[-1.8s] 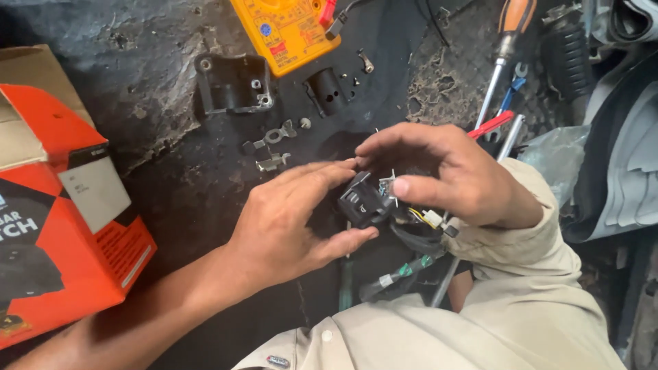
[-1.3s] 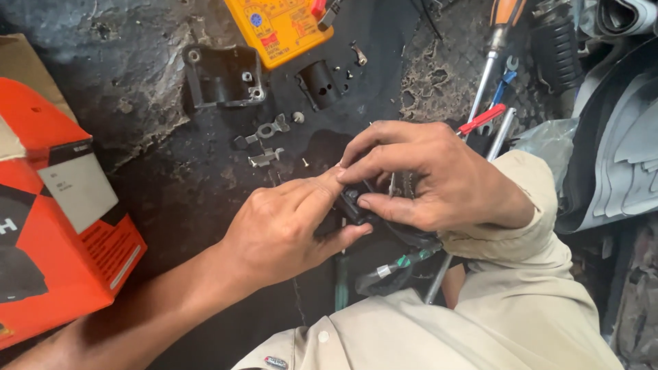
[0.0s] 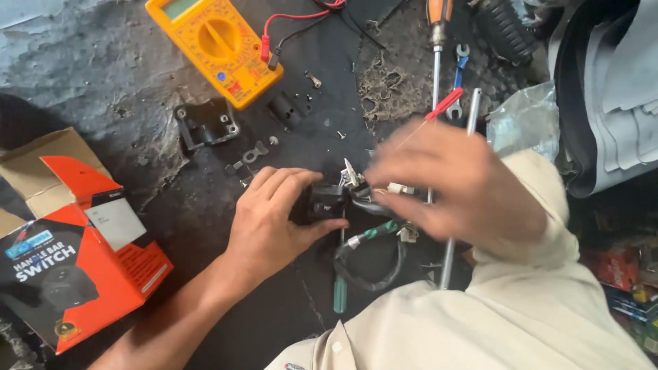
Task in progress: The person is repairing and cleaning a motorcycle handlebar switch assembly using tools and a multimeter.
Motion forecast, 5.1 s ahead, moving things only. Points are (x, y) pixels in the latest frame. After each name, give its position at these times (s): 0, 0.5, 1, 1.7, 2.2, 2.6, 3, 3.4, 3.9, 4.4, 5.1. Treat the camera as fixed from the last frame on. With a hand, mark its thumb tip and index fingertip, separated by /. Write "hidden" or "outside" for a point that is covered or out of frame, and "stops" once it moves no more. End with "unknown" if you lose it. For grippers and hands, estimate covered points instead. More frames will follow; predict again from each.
black switch housing: (323, 202) (318, 210) (322, 213) (321, 215) (321, 217) (335, 220) (335, 213) (335, 217) (327, 200) (324, 192) (334, 186)
wiring harness with switch contacts: (375, 221) (375, 221) (402, 198) (390, 172) (390, 172) (390, 172) (390, 172) (367, 177) (369, 181) (368, 185) (358, 183)
green-handled screwdriver: (340, 277) (351, 237) (403, 271) (359, 233) (357, 235) (354, 241) (347, 268) (357, 244) stops
left hand: (341, 224)/(316, 181) (338, 216)/(316, 193) (341, 216)/(327, 184) (322, 223)/(325, 185) (325, 225)/(327, 183) (323, 233)/(336, 191) (336, 230)/(329, 174) (333, 237)/(312, 190) (312, 225)/(315, 197) (313, 207)/(312, 187) (329, 199)/(328, 178)
right hand: (380, 199)/(375, 177) (353, 281)/(350, 242) (409, 280)/(398, 255) (371, 254)/(348, 227) (381, 260)/(350, 227) (382, 270)/(354, 236) (374, 288)/(353, 266) (359, 229)/(363, 203) (357, 201)/(362, 188) (352, 197)/(359, 188) (358, 205)/(359, 196)

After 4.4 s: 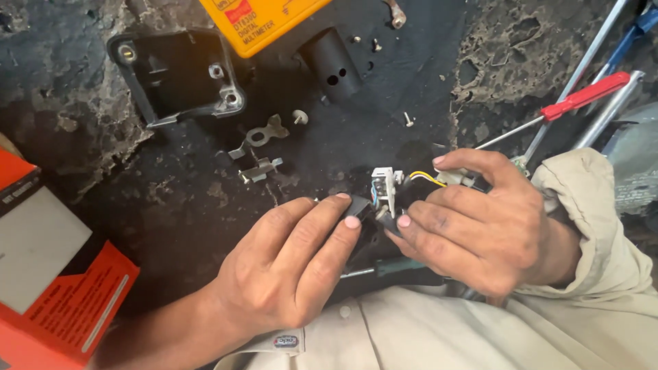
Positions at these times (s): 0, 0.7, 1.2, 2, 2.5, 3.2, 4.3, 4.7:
black switch housing: (358, 217) (376, 218) (372, 212) (366, 214) (372, 207) (380, 213) (390, 215) (380, 202)
wiring harness with switch contacts: (413, 189) (400, 183) (415, 185) (404, 182) (407, 177) (410, 169) (420, 242) (458, 237)
left hand: (336, 228)/(343, 213) (364, 231)/(371, 212) (345, 229)/(367, 204) (346, 237)/(363, 206) (346, 230)/(371, 204) (352, 235)/(383, 210) (392, 266)/(395, 213) (372, 240)/(365, 179)
right hand: (394, 223)/(410, 220) (400, 238)/(405, 228) (392, 242)/(392, 225) (399, 232)/(388, 210) (401, 227)/(394, 211) (404, 234)/(409, 229) (409, 226)/(397, 213) (384, 196)/(372, 200)

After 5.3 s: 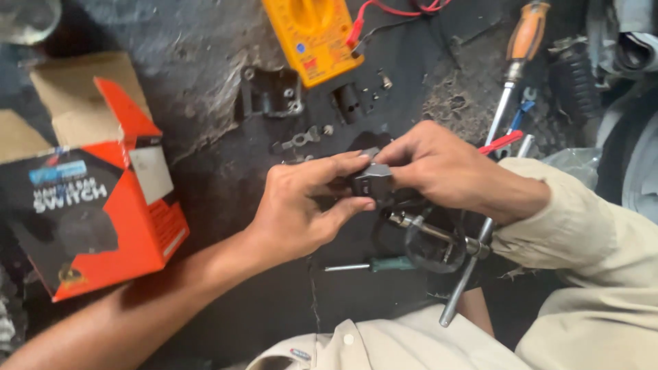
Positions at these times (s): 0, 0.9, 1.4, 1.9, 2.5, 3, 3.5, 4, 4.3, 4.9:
black switch housing: (372, 180) (354, 208) (360, 209) (363, 203) (354, 197) (358, 206) (369, 209) stops
wiring harness with switch contacts: (430, 231) (385, 187) (397, 184) (396, 176) (402, 175) (410, 159) (463, 173) (435, 174) (422, 185) (416, 180)
left hand: (365, 202)/(365, 154) (322, 222)/(364, 183) (327, 228)/(370, 184) (342, 217)/(370, 193) (337, 208)/(361, 185) (330, 218)/(362, 179) (366, 250)/(383, 178) (400, 178)/(410, 152) (385, 173)/(382, 176) (379, 170)/(378, 180)
right hand: (373, 178)/(365, 184) (375, 222)/(376, 211) (386, 209)/(387, 199) (395, 215)/(399, 195) (393, 206)/(395, 196) (410, 177)/(412, 163) (447, 154)/(433, 158) (422, 168)/(416, 165) (426, 171)/(413, 168) (437, 185)/(429, 162)

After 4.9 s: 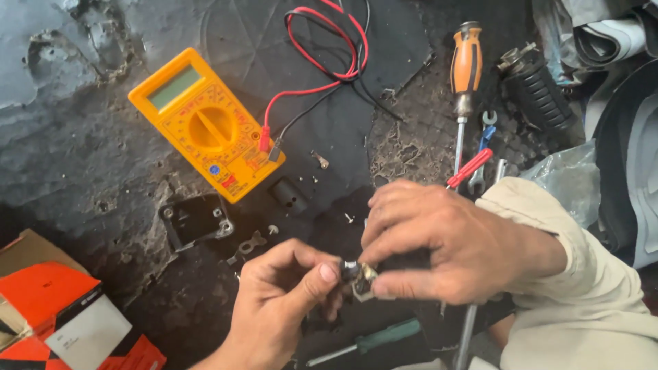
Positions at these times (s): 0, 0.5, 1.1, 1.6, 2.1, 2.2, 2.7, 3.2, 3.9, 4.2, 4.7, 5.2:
black switch housing: (326, 316) (326, 316) (326, 316) (317, 288) (329, 315) (334, 297) (331, 293) stops
wiring harness with switch contacts: (365, 281) (357, 279) (386, 248) (416, 244) (454, 210) (450, 214) (433, 228) (429, 234) (427, 239) (420, 238) (430, 234) (434, 239)
small silver screw: hidden hidden hidden (290, 311) (290, 311) (290, 311) (290, 311) (290, 311) (290, 311) (291, 315) (279, 272) (277, 255)
left hand: (328, 270)/(333, 275) (341, 281)/(339, 246) (308, 287)/(294, 236) (318, 322)/(296, 278) (331, 345)/(306, 310) (327, 327)/(309, 293) (318, 325)/(310, 278) (323, 362)/(274, 337) (292, 327)/(280, 313) (292, 324)/(280, 322) (276, 282)/(268, 278) (281, 284)/(266, 264)
right hand: (381, 295)/(369, 267) (373, 298)/(363, 279) (391, 235)/(382, 221) (415, 208)/(408, 193) (476, 137)/(458, 145) (470, 144)/(454, 147) (437, 173)/(427, 164) (424, 191)/(431, 185) (426, 192)/(424, 175) (422, 190)/(413, 172) (420, 190)/(411, 178) (427, 193)/(419, 178)

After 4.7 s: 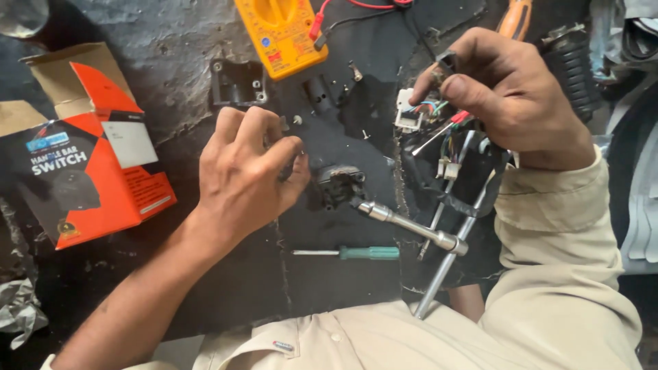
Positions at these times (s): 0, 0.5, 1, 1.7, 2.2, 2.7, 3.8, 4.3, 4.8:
wiring harness with switch contacts: (444, 136) (447, 138) (478, 127) (473, 132) (448, 139) (433, 165) (495, 171) (479, 158) (452, 160)
left hand: (298, 156)/(294, 148) (302, 160)/(296, 134) (353, 147)/(345, 129) (359, 134)/(354, 123) (375, 128)/(375, 101) (394, 167)/(401, 139) (422, 221)/(425, 194) (408, 209)/(415, 188) (396, 179)/(412, 148)
right hand: (448, 86)/(442, 83) (454, 86)/(449, 81) (491, 80)/(483, 68) (473, 90)/(462, 84) (430, 121)/(435, 98) (410, 186)/(412, 150) (501, 241)/(507, 194) (478, 205)/(487, 175) (455, 201)/(455, 176)

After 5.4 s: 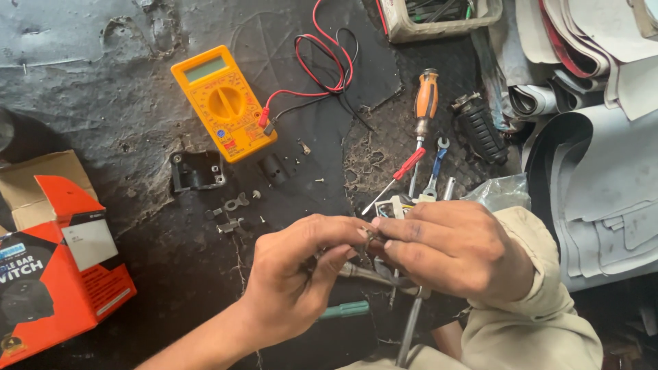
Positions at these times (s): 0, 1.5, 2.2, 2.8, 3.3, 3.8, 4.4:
wiring harness with switch contacts: (389, 218) (389, 208) (398, 216) (380, 214) (386, 218) (397, 232) (371, 212)
left hand: (349, 245)/(358, 235) (365, 263)/(356, 251) (359, 274)/(356, 244) (362, 279)/(354, 253) (353, 263)/(354, 246) (350, 286)/(367, 279) (315, 234)/(325, 225)
right hand: (392, 255)/(393, 236) (397, 240)/(386, 211) (401, 255)/(386, 227) (387, 267)/(377, 236) (374, 256)/(381, 233) (398, 302)/(400, 262) (390, 267)/(396, 250)

